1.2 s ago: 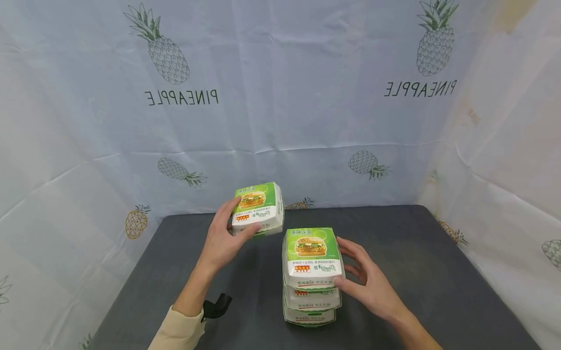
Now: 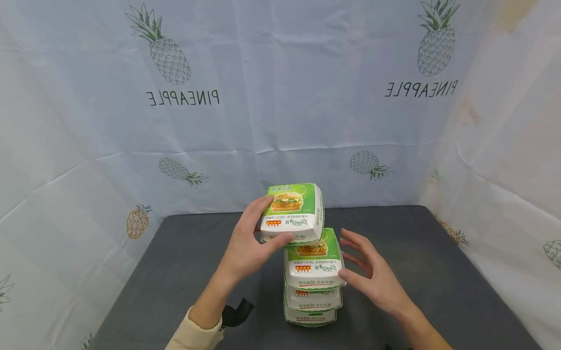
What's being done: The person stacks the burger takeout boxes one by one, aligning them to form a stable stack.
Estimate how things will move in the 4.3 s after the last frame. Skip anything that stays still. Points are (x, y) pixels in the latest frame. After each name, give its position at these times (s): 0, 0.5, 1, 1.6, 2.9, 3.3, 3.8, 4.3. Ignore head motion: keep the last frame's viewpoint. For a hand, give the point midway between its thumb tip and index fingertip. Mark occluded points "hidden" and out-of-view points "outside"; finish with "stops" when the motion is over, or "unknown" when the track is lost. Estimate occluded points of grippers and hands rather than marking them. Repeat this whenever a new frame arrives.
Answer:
green and white burger box: (292, 213) (303, 223) (309, 225) (314, 229) (314, 231) (314, 229) (315, 234) (316, 237)
left hand: (281, 218) (294, 228) (300, 231) (292, 232) (294, 236) (294, 235) (294, 239) (295, 241)
right hand: (343, 251) (342, 240) (337, 232) (343, 232) (345, 235) (345, 235) (345, 237) (346, 240)

